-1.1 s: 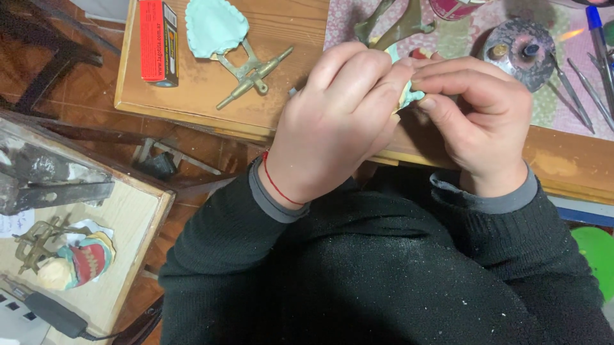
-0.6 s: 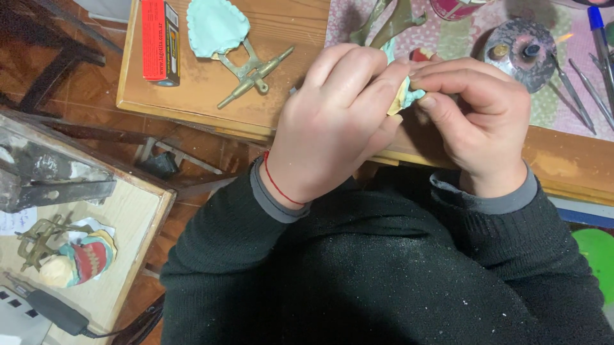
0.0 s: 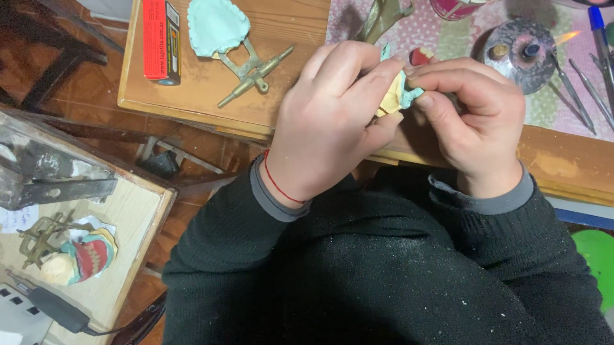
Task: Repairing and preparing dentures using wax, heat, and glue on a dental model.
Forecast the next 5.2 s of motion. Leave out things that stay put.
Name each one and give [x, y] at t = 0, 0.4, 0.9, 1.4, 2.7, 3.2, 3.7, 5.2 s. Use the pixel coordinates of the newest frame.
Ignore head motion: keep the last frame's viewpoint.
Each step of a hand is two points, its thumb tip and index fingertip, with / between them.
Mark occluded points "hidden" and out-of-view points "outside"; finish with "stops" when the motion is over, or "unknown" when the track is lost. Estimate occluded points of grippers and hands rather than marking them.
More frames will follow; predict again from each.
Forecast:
left hand: [391, 104]/[403, 60] [390, 107]/[402, 65] [389, 105]/[406, 65] [384, 109]/[400, 70] [387, 110]/[384, 67] stops
right hand: [418, 92]/[418, 84] [421, 92]/[418, 80] [419, 94]/[418, 82] [418, 94]/[417, 81] [401, 110]/[417, 75] [396, 105]/[416, 72] [396, 106]/[417, 70] [403, 101]/[420, 72]

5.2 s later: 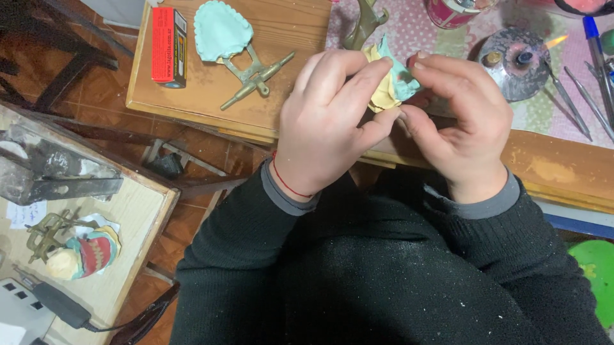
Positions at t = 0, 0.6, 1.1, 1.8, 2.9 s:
yellow and teal dental model on brass articulator: [390, 84] [372, 82] [355, 84] [339, 83] [368, 80]
left hand: [394, 105]/[384, 64] [366, 113]/[359, 76] [342, 116]/[337, 82] [299, 118]/[295, 81] [301, 105]/[297, 71]
right hand: [402, 102]/[419, 73] [386, 122]/[428, 38] [389, 119]/[405, 69] [374, 99]/[338, 51] [505, 193]/[527, 183]

